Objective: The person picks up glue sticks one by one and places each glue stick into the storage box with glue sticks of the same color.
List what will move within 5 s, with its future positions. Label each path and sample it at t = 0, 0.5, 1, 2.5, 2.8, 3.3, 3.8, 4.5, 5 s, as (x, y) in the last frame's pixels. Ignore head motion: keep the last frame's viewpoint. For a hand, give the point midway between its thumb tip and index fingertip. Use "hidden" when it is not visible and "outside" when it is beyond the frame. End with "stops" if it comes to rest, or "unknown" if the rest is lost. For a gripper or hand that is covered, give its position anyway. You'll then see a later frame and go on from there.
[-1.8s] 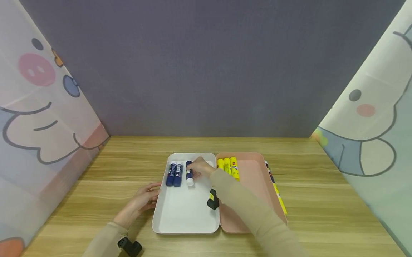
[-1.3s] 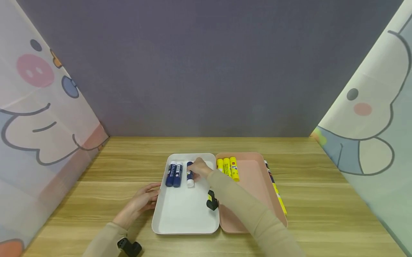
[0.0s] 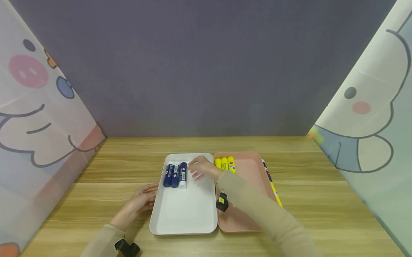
right hand: (186, 169) (191, 172) (203, 172) (263, 172) (271, 175) (278, 182) (279, 188) (279, 193) (279, 194)

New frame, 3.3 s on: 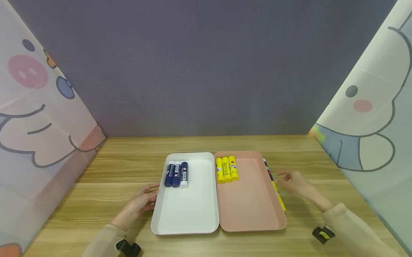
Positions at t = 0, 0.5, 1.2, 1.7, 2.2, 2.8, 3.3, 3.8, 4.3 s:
yellow glue stick: (279, 197) (279, 197) (279, 197) (279, 196) (281, 197) (281, 197) (283, 194) (283, 187) (280, 180)
right hand: (280, 182) (280, 188) (281, 192) (281, 193) (281, 195) (283, 194) (285, 191) (285, 185) (281, 177)

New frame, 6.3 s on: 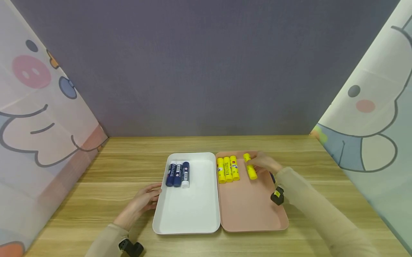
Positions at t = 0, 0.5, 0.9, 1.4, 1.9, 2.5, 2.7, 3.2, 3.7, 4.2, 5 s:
right hand: (249, 162) (243, 161) (242, 162) (244, 163) (253, 162) (267, 161) (270, 161) (273, 164) (274, 167) stops

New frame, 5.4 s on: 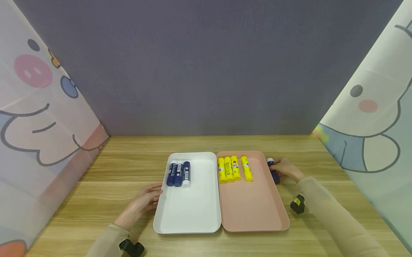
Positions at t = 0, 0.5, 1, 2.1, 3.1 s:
blue glue stick with white base: (273, 171) (275, 168) (274, 164) (245, 156) hidden
right hand: (275, 169) (276, 166) (275, 161) (244, 151) unknown

